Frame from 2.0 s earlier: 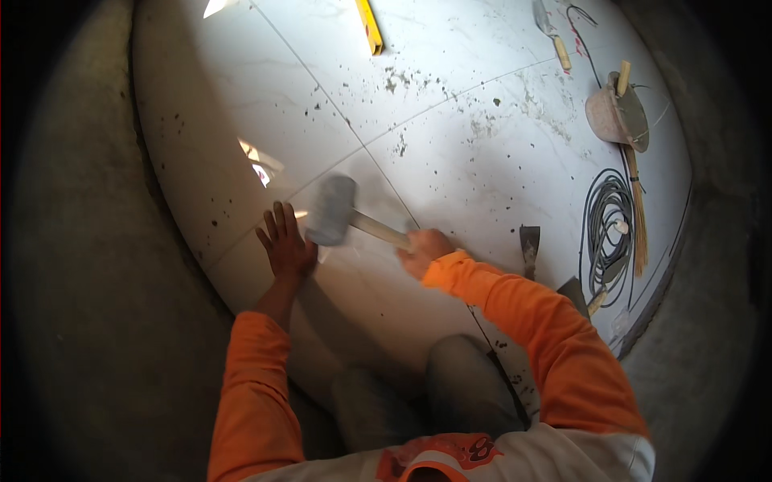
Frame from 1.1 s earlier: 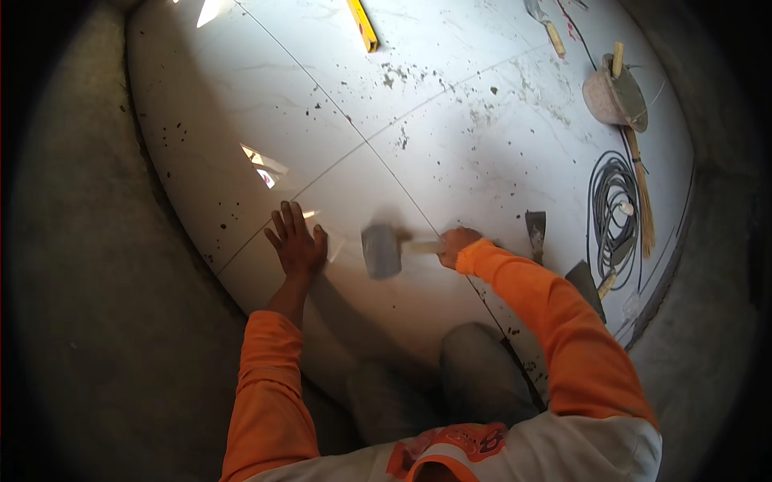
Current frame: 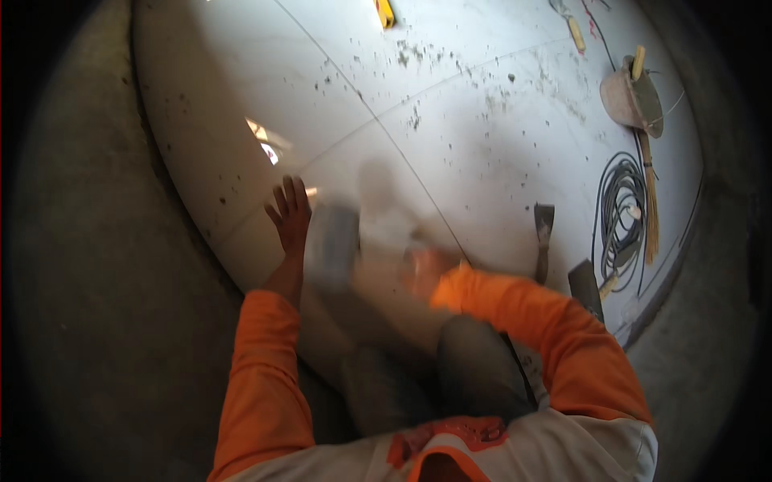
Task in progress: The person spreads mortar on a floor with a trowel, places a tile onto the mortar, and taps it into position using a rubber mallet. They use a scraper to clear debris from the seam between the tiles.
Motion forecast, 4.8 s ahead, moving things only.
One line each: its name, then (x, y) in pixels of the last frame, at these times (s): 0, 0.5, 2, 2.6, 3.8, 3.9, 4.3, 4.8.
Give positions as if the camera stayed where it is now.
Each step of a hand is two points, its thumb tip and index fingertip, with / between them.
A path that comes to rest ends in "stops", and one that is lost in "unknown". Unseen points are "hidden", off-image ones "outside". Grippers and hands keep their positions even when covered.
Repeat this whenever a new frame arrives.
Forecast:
rubber mallet with wooden handle: (353, 251) (399, 276) (516, 149) (516, 149) (532, 149) stops
flat metal scraper: (544, 235) (544, 235) (544, 235) (544, 235) (544, 235) (550, 234) (469, 209) (434, 173)
right hand: (405, 273)/(407, 270) (437, 285)/(441, 277) (514, 178)/(525, 193) (514, 178)/(527, 191) (545, 228)/(566, 220) (542, 259)/(558, 252) (478, 240)/(481, 223) (448, 192)/(454, 184)

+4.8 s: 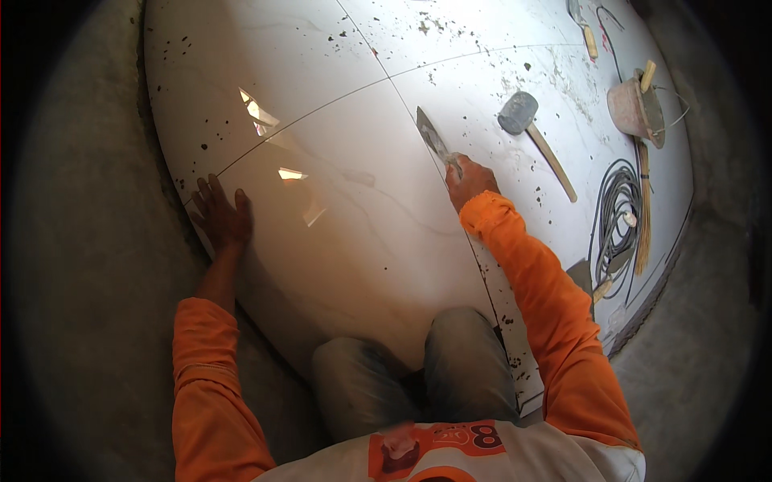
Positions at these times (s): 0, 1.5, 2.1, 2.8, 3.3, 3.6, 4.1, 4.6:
flat metal scraper: (437, 142) (529, 215) (520, 214) (517, 211) (510, 200) (514, 199) (513, 201) (553, 284)
left hand: (240, 191)/(210, 175) (244, 182)/(214, 167) (409, 220)/(394, 188) (494, 333)/(494, 309) (342, 363)/(313, 364) (343, 372)/(315, 380) (371, 332)/(337, 331) unknown
right hand: (449, 164)/(454, 159) (533, 236)/(542, 222) (529, 232)/(540, 217) (518, 226)/(529, 211) (513, 221)/(522, 204) (517, 220)/(527, 204) (516, 223)/(528, 207) (567, 230)/(580, 213)

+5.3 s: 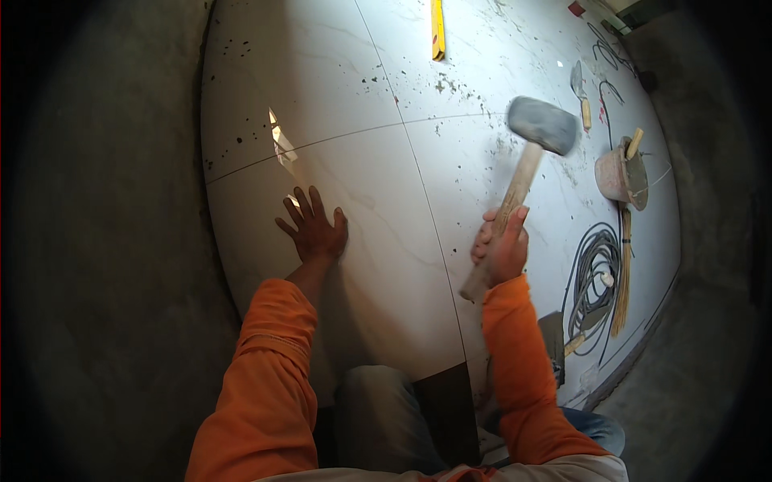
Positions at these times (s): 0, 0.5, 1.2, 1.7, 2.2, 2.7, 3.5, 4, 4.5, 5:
rubber mallet with wooden handle: (527, 166) (409, 223) (505, 179) (455, 150) (390, 208) (715, 280) (523, 227) (534, 206) stops
right hand: (513, 204)/(478, 222) (430, 253)/(428, 276) (449, 229)/(417, 261) (449, 215)/(428, 241) (401, 253)/(415, 269) (709, 287)/(689, 283) (522, 249)/(531, 257) (479, 233)/(493, 210) (448, 262)/(450, 235) (529, 331)/(550, 319)

